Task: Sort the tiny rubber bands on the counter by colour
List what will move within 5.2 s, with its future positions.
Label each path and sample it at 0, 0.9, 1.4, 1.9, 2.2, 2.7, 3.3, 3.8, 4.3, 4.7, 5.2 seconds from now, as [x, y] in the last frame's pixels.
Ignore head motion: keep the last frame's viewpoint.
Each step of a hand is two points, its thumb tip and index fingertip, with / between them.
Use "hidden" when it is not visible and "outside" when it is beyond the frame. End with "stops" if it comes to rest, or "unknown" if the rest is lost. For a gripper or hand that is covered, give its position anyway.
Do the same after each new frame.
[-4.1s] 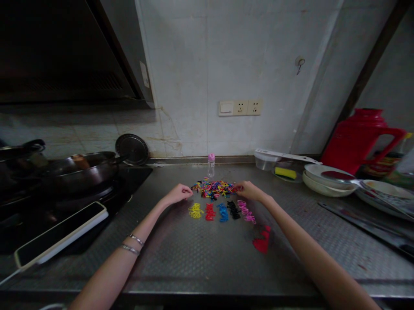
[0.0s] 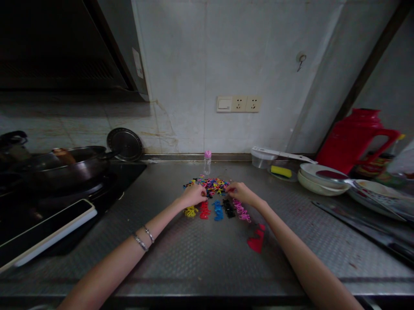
tiny blue rubber band: hidden [199, 187] [215, 203] hidden hidden hidden hidden hidden hidden hidden hidden
tiny red rubber band: hidden hidden hidden [201, 188] [204, 193] [208, 196] hidden hidden hidden hidden hidden
tiny black rubber band: hidden hidden hidden hidden hidden hidden [212, 186] [224, 199] hidden hidden hidden
left hand: [207, 199]/[206, 198] [201, 191]/[202, 192] [215, 204]/[216, 205] [202, 191]/[203, 192] [203, 195]/[204, 196] [207, 197]/[209, 198] [211, 189]/[212, 190] [223, 200]/[225, 201] [204, 181]/[206, 184] [197, 185]/[199, 187] [193, 186]/[195, 188]
right hand: [232, 193]/[225, 193] [227, 195]/[223, 195] [227, 194]/[225, 195] [223, 195]/[221, 197] [222, 199]/[219, 200] [227, 194]/[223, 196] [227, 190]/[222, 188] [233, 189]/[229, 190] [223, 195]/[225, 195] [222, 194]/[222, 195] [227, 190]/[226, 191]

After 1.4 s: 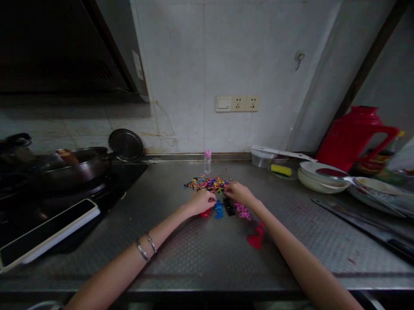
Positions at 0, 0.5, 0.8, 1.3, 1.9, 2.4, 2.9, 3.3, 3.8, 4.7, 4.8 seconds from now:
tiny red rubber band: hidden [201, 187] [204, 192] [208, 195] hidden hidden hidden hidden hidden hidden hidden
tiny black rubber band: hidden hidden hidden hidden [212, 185] [225, 198] hidden hidden hidden hidden hidden
tiny yellow rubber band: hidden hidden hidden hidden hidden hidden hidden hidden [226, 186] [197, 194] [194, 199]
left hand: [215, 203]/[217, 204] [203, 190]/[203, 191] [204, 194]/[205, 195] [208, 195]/[210, 197] [212, 187]/[213, 189] [223, 199]/[225, 200] [204, 180]/[206, 183] [198, 184]/[199, 186] [194, 185]/[195, 187] stops
right hand: [227, 193]/[226, 194] [224, 194]/[222, 196] [222, 197]/[220, 199] [227, 193]/[223, 195] [227, 189]/[222, 187] [233, 188]/[229, 189] [223, 194]/[225, 194] [223, 193]/[223, 193] [227, 189]/[226, 190] [200, 197]/[197, 199] [196, 200]/[194, 201]

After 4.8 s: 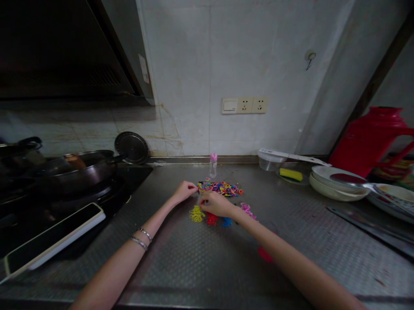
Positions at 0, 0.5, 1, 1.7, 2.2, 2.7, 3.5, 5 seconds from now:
tiny black rubber band: hidden hidden hidden hidden [196, 190] [195, 189] [235, 203] hidden
left hand: [198, 189]/[199, 191] [197, 191]/[197, 191] [198, 192]/[199, 191] [198, 189]/[199, 190] [197, 192]/[197, 192] [195, 190]/[196, 192] [233, 204]/[236, 205] [213, 185]/[214, 187]
right hand: [203, 206]/[200, 207] [213, 192]/[210, 193] [233, 182]/[232, 183] [235, 183]/[232, 183] [236, 184]/[233, 185] [237, 185]/[234, 185] [241, 190]/[238, 187] [242, 183]/[239, 183]

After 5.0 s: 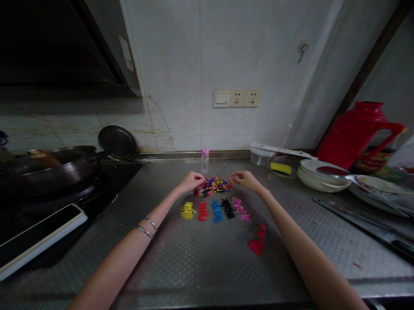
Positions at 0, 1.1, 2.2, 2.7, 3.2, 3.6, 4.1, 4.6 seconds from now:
tiny red rubber band: [231, 177] [201, 203] hidden hidden hidden hidden hidden hidden
tiny black rubber band: hidden [198, 178] [221, 192] [228, 200] [225, 196] [233, 207] [232, 207] hidden
left hand: [204, 181]/[206, 183] [198, 180]/[200, 181] [220, 195]/[221, 197] [227, 201]/[229, 202] [223, 197]/[225, 200] [232, 210]/[237, 208] [229, 209]/[234, 209] [196, 172]/[198, 174]
right hand: [234, 178]/[231, 179] [206, 203]/[202, 208] [234, 183]/[230, 184] [235, 185]/[229, 181] [234, 184]/[231, 184] [233, 180]/[232, 180] [233, 181]/[231, 181] [219, 181]/[217, 182]

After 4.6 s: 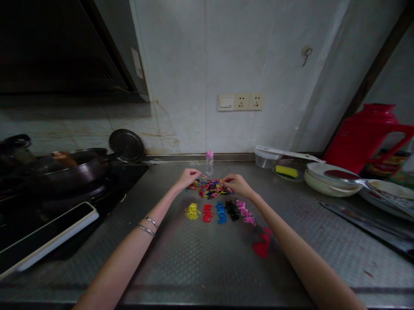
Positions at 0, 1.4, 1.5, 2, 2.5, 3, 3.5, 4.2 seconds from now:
tiny black rubber band: hidden [186, 187] [186, 187] [192, 181] [225, 200] [230, 200] hidden hidden
tiny yellow rubber band: hidden hidden hidden hidden hidden hidden [235, 185] [210, 193]
left hand: [201, 173]/[203, 176] [184, 188]/[187, 188] [184, 188]/[187, 188] [193, 181]/[193, 182] [223, 201]/[225, 201] [229, 200]/[229, 200] [213, 183]/[214, 185] [204, 183]/[205, 185]
right hand: [223, 183]/[222, 184] [233, 182]/[229, 182] [233, 182]/[230, 182] [232, 182]/[229, 182] [235, 184]/[231, 183] [240, 188]/[235, 188] [236, 186]/[237, 187] [210, 196]/[210, 197]

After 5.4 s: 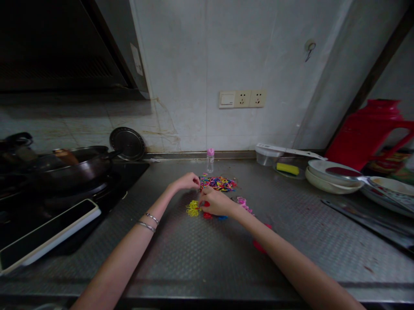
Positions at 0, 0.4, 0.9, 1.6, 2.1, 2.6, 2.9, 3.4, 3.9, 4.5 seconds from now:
tiny black rubber band: hidden hidden hidden hidden [215, 185] [229, 186] [230, 192] hidden hidden hidden
tiny blue rubber band: hidden hidden hidden hidden hidden hidden hidden [186, 184] [185, 184] [221, 205]
left hand: [199, 188]/[200, 189] [198, 188]/[199, 189] [201, 192]/[204, 192] [201, 186]/[202, 188] [212, 186]/[212, 188] [192, 181]/[194, 182] [186, 185]/[189, 185] [186, 187]/[188, 183] [184, 186]/[186, 187] [221, 207]/[222, 208]
right hand: [202, 208]/[199, 206] [207, 201]/[203, 201] [221, 189]/[218, 191] [221, 187]/[218, 187] [216, 188]/[215, 188] [229, 189]/[229, 192] [237, 194]/[229, 195] [245, 188]/[239, 188] [243, 189]/[237, 189] [238, 191]/[235, 190]

